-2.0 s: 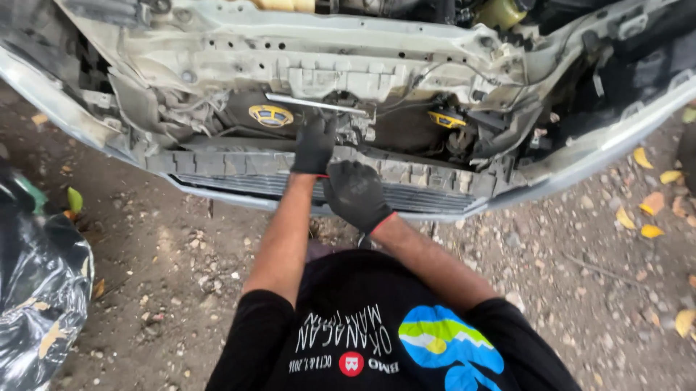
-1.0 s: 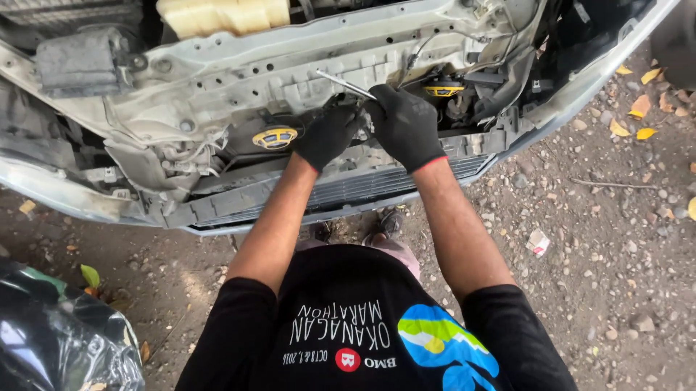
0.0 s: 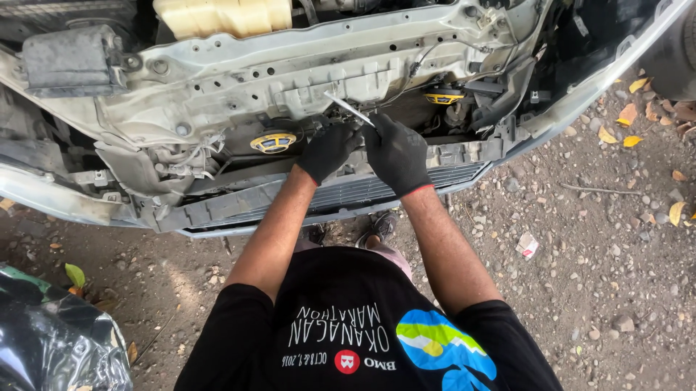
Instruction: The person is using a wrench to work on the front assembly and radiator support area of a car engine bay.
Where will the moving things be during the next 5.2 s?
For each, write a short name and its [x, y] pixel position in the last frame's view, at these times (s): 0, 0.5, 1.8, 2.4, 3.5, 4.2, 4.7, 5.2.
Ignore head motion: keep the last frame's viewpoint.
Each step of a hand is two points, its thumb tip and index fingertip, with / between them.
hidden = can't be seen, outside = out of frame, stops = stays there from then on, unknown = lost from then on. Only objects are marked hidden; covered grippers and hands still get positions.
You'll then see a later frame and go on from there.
silver T-handle socket wrench: [362, 117] [350, 141] [366, 135] [344, 139] [358, 126] [343, 127] [354, 130] [375, 118]
left hand: [359, 139]/[356, 130] [349, 153]/[342, 151] [352, 151]/[341, 153] [337, 146]/[338, 135] [343, 151]/[337, 135] [335, 152]/[338, 147] [339, 156]/[333, 145] [337, 161]/[330, 151]
right hand: [366, 126]/[371, 124] [363, 138]/[351, 127] [369, 135]/[360, 129] [325, 130]/[330, 126] [337, 114]/[331, 104] [328, 131]/[316, 130] [367, 93]/[345, 96] [355, 99]/[347, 107]

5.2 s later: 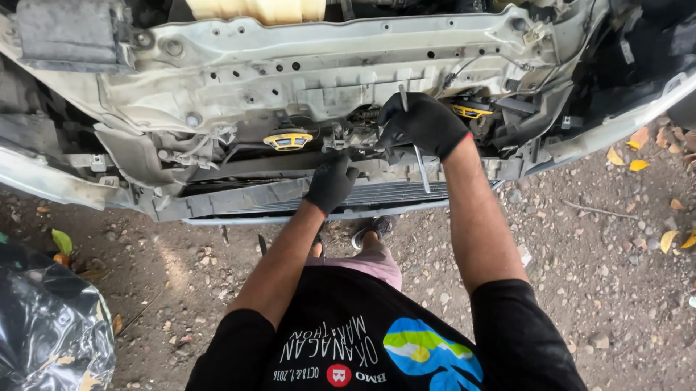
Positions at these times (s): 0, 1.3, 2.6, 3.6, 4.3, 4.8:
silver T-handle socket wrench: [409, 140] [427, 132] [404, 123] [393, 127] [407, 119] [407, 125]
left hand: [357, 172]/[350, 161] [370, 147]/[367, 131] [396, 136]/[401, 123] [392, 140]/[394, 132] [391, 134]/[392, 130] [397, 134]/[393, 123]
right hand: [391, 118]/[381, 125] [442, 100]/[416, 104] [367, 122]/[370, 125] [386, 135]/[384, 120] [406, 121]/[413, 123] [409, 121]/[402, 74]

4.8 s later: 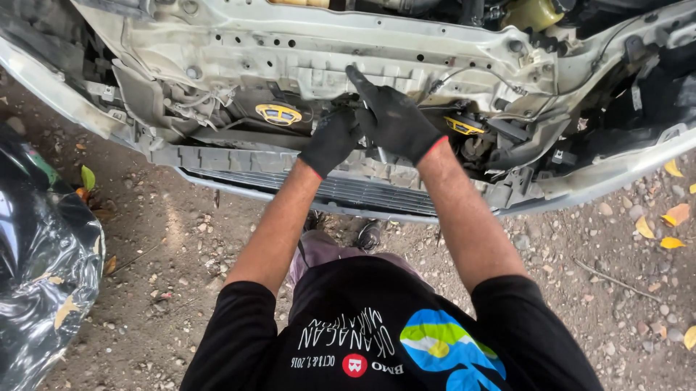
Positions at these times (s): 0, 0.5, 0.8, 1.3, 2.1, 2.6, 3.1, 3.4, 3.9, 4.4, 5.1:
silver T-handle socket wrench: [369, 117] [368, 111] [366, 105] [357, 109] [363, 111] [360, 105] [355, 109] [356, 124] [367, 109] [354, 100] [351, 125]
left hand: [366, 128]/[365, 118] [367, 124]/[368, 118] [360, 123]/[363, 120] [359, 125]/[360, 121] [359, 126]/[363, 111] [361, 130]/[357, 121] [358, 130]/[359, 126] [363, 132]/[360, 126] [366, 132]/[362, 122] [363, 128]/[359, 122] [342, 164]/[332, 141]
right hand: [361, 110]/[354, 61] [359, 111]/[352, 84] [352, 113]/[360, 84] [322, 134]/[334, 107] [346, 109]/[366, 90] [345, 114]/[348, 73] [327, 114]/[332, 98] [334, 116]/[339, 117] [356, 114]/[368, 88] [346, 107]/[336, 83] [313, 138]/[332, 126]

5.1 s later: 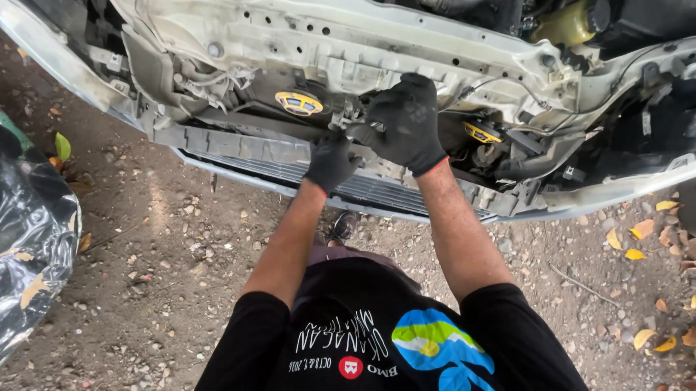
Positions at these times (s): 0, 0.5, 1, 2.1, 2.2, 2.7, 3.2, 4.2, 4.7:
silver T-handle socket wrench: [391, 122] [407, 123] [423, 132] [435, 135] [438, 130] [411, 122] [388, 124] [391, 158] [381, 161]
left hand: [359, 158]/[352, 134] [352, 147]/[344, 146] [330, 143]/[343, 138] [349, 133]/[354, 131] [348, 136]/[347, 138] [344, 142]/[348, 136] [343, 150]/[343, 146] [363, 158]/[350, 144] [370, 152]/[365, 140]
right hand: [351, 130]/[372, 120] [378, 116]/[424, 69] [405, 144]/[441, 91] [424, 137]/[448, 103] [422, 136]/[441, 103] [395, 113]/[407, 118] [359, 108]/[375, 111] [379, 162]/[381, 155] [371, 162]/[356, 157]

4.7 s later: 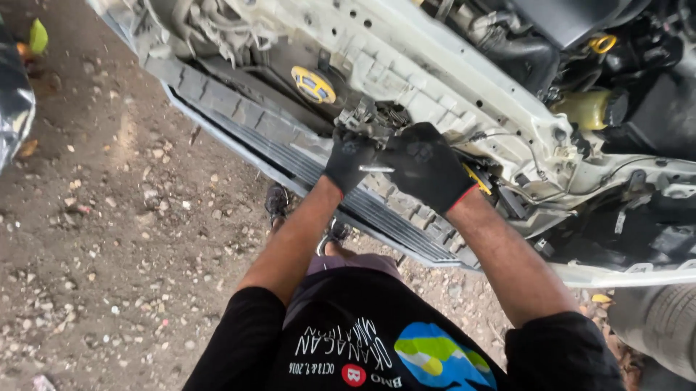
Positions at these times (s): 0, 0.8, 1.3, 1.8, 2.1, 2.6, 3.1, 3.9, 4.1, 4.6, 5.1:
silver T-handle socket wrench: [394, 169] [415, 173] [393, 169] [396, 174] [406, 175] [410, 158] [407, 180] [405, 178] [404, 179] [392, 171] [397, 171]
left hand: [380, 157]/[377, 144] [373, 149]/[377, 141] [367, 152]/[370, 145] [369, 149]/[366, 143] [369, 152]/[368, 150] [368, 152]/[367, 142] [366, 157]/[363, 144] [367, 159]/[367, 156] stops
right hand: [392, 168]/[379, 159] [403, 171]/[388, 181] [396, 191]/[410, 190] [401, 184]/[399, 169] [429, 172]/[396, 183] [406, 169]/[413, 180] [409, 190]/[403, 195] [390, 181]/[398, 153] [397, 179]/[420, 179] [406, 165]/[402, 147] [393, 169]/[394, 172]

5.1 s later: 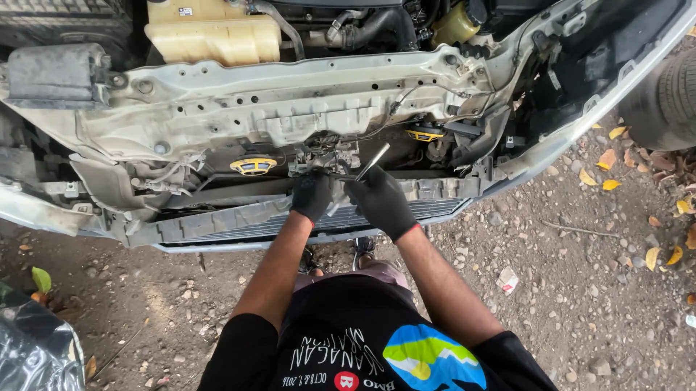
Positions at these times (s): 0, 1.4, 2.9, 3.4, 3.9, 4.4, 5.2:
silver T-handle socket wrench: [358, 178] [345, 175] [349, 183] [355, 172] [359, 162] [358, 163] [350, 180]
right hand: [348, 184]/[351, 185] [366, 194]/[356, 161] [365, 199]/[379, 189] [351, 184]/[343, 183] [367, 160]/[368, 181] [359, 165]/[351, 172] [348, 211]/[360, 190]

